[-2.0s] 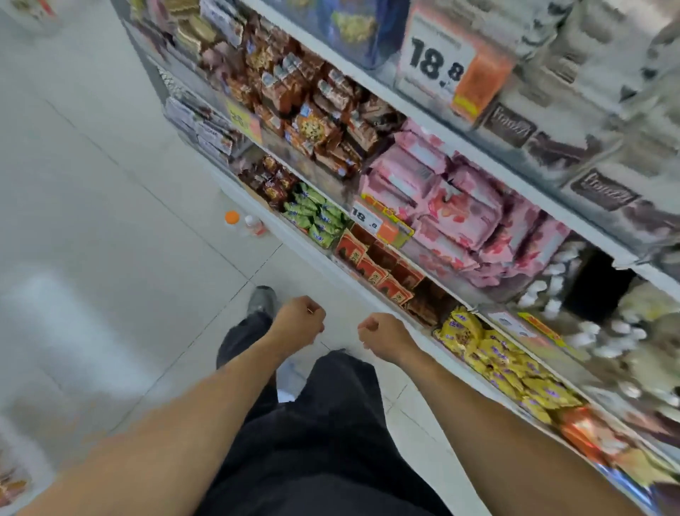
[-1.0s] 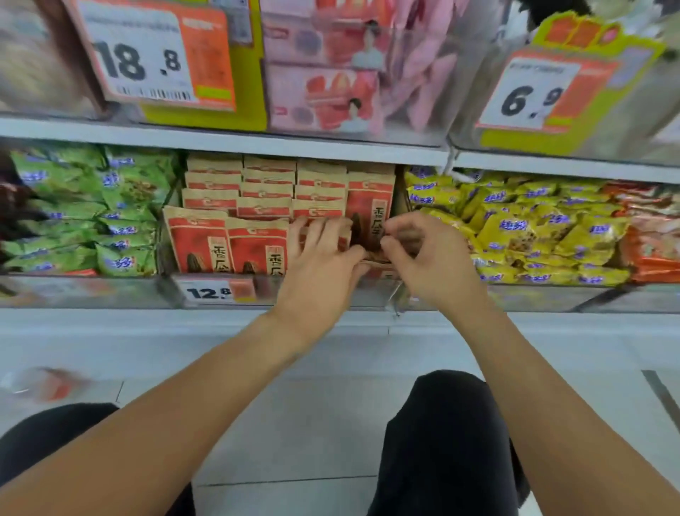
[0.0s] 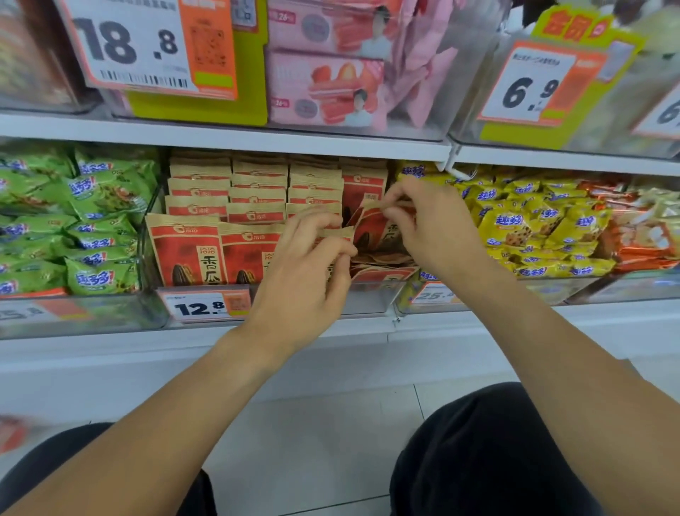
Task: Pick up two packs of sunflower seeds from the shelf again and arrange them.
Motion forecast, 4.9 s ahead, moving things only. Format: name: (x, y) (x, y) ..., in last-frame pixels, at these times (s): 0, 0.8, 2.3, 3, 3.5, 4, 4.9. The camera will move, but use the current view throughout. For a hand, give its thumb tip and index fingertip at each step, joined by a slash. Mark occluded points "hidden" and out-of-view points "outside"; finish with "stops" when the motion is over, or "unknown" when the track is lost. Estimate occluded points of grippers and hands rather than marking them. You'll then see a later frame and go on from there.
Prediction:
red and tan sunflower seed packs: (374, 229) (300, 366) (296, 381) (309, 393) (308, 387) (305, 392) (313, 401)
left hand: (342, 256)/(348, 253) (306, 302)/(323, 306) (276, 388)/(279, 384) (261, 371)/(274, 375) (266, 349)/(276, 363) (297, 359)/(299, 370) (307, 412)/(300, 427)
right hand: (388, 209)/(385, 205) (343, 290)/(329, 290) (318, 404)/(304, 378) (340, 436)/(312, 386) (330, 407)/(322, 380) (313, 356)/(323, 374) (307, 382)/(323, 395)

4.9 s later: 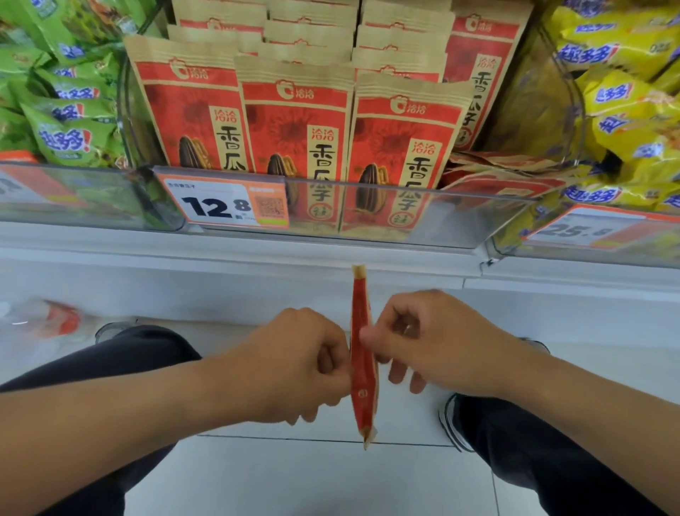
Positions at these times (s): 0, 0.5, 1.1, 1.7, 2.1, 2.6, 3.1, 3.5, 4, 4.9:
red and tan sunflower seed packs: (363, 356) (355, 346) (354, 354) (361, 339) (357, 346) (360, 366) (369, 357) (374, 332) (379, 331) (359, 368)
left hand: (354, 368)/(342, 385) (372, 390)/(343, 398) (357, 344)/(354, 385) (331, 327)/(330, 343) (365, 320)/(342, 287) (354, 308)/(351, 331) (372, 354)/(351, 338) (354, 378)/(340, 386) (365, 379)/(353, 394) (354, 348)/(368, 326)
right hand: (358, 330)/(378, 350) (357, 383)/(371, 401) (349, 402)/(367, 411) (393, 299)/(392, 302) (370, 313)/(382, 312) (365, 340)/(369, 334) (373, 323)/(382, 320) (382, 303)/(392, 303) (372, 389)/(383, 404) (367, 404)/(381, 423)

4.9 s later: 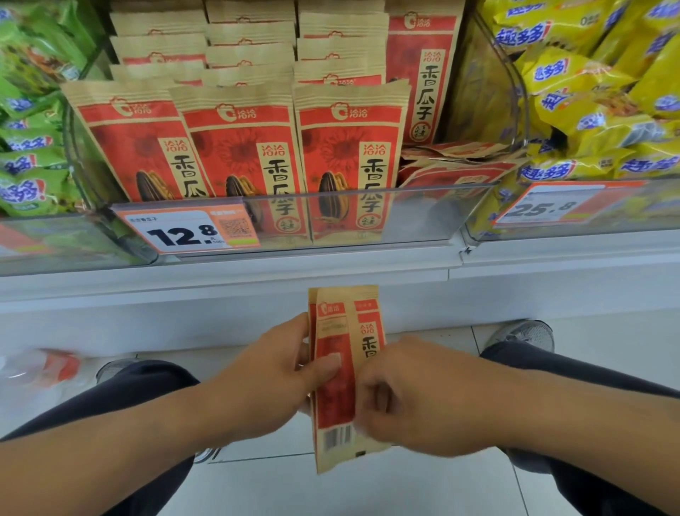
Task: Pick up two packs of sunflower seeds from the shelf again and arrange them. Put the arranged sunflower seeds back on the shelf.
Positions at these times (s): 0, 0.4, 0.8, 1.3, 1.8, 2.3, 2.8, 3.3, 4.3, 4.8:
red and tan sunflower seed packs: (346, 375) (339, 360) (334, 371) (334, 394) (339, 390) (351, 359) (344, 362) (346, 361) (442, 264) (579, 3)
left hand: (340, 355)/(352, 331) (324, 312)/(345, 329) (328, 307)/(329, 283) (330, 316)/(341, 334) (333, 318)/(345, 298) (368, 396)/(347, 270) (342, 415)/(332, 281) (355, 406)/(347, 278) (373, 278)/(392, 264) (441, 157)/(426, 93)
right hand: (357, 410)/(374, 427) (359, 341)/(360, 333) (348, 350)/(350, 340) (340, 373)/(346, 363) (341, 367)/(354, 358) (366, 315)/(366, 324) (350, 377)/(349, 323) (352, 379)/(354, 322) (496, 278)/(501, 249) outside

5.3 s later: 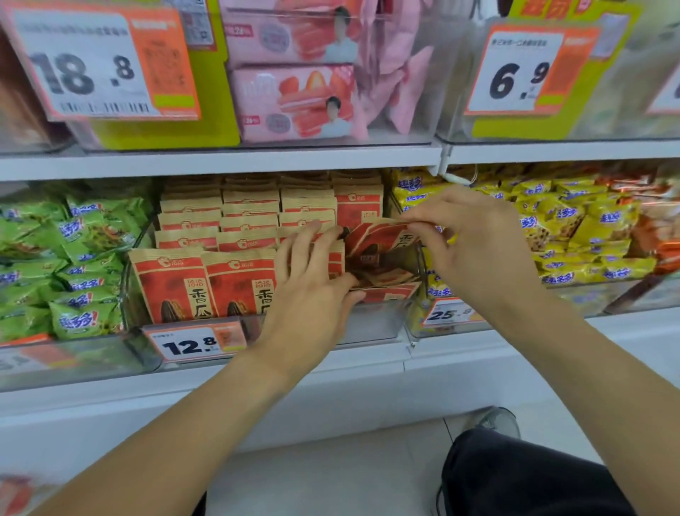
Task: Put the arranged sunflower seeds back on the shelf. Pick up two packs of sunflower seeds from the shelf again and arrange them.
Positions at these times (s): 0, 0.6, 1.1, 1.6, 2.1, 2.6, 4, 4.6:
red and tan sunflower seed packs: (380, 237) (374, 264) stops
red and tan sunflower seed packs: (359, 210) (359, 210) (359, 224) (363, 227) (392, 204) (330, 405) (312, 445) (313, 444)
left hand: (358, 294)/(347, 296) (372, 274)/(349, 242) (369, 282)/(358, 274) (364, 279)/(357, 270) (306, 259)/(319, 262) (290, 359)/(309, 357) (305, 468)/(313, 462) (268, 410)/(289, 425)
right hand: (414, 224)/(403, 215) (381, 256)/(377, 254) (372, 217)/(362, 189) (363, 209)/(365, 206) (427, 169)/(430, 154) (325, 322)/(322, 306) (330, 478)/(321, 437) (355, 486)/(324, 438)

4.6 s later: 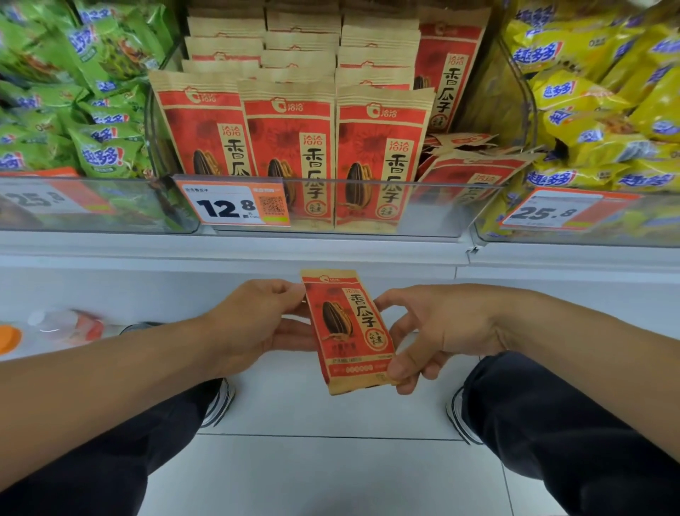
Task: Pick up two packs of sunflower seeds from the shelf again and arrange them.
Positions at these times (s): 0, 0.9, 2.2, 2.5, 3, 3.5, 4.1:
red and tan sunflower seed packs: (348, 331) (355, 355) (370, 323) (372, 320) (367, 317) (360, 337) (363, 338)
left hand: (307, 289)/(328, 308) (343, 297)/(341, 313) (351, 363)/(343, 381) (359, 360)/(353, 374) (364, 356)/(354, 372) (376, 332)/(355, 358) (339, 329)/(341, 344)
right hand: (394, 375)/(363, 326) (345, 295)/(365, 310) (361, 299)/(382, 327) (366, 361)/(387, 381) (376, 373)/(380, 389) (371, 374)/(384, 394) (378, 324)/(415, 339)

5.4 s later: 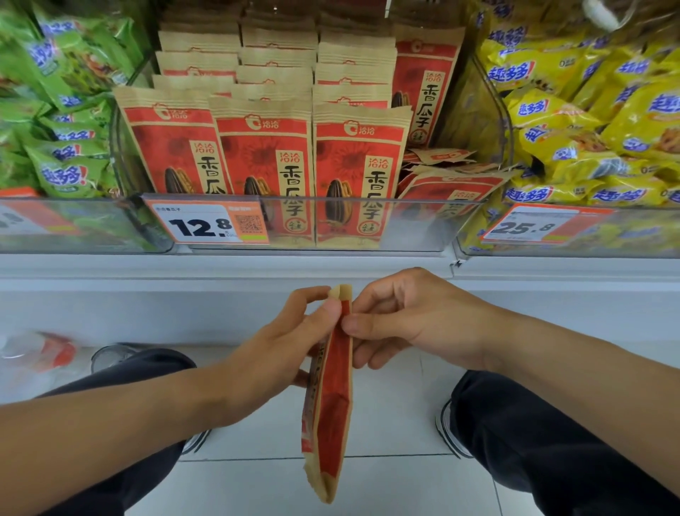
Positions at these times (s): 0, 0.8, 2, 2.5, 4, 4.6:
red and tan sunflower seed packs: (329, 394) (348, 348) (341, 337) (339, 335) (334, 399) (340, 376)
left hand: (341, 289)/(350, 293) (367, 382)/(349, 329) (358, 325)/(377, 348) (336, 329)/(354, 333) (330, 315)/(351, 302) (351, 361)/(340, 278)
right hand: (344, 328)/(345, 335) (362, 298)/(361, 309) (336, 410)/(345, 413) (361, 312)/(377, 334) (343, 335)/(349, 346) (358, 312)/(362, 331)

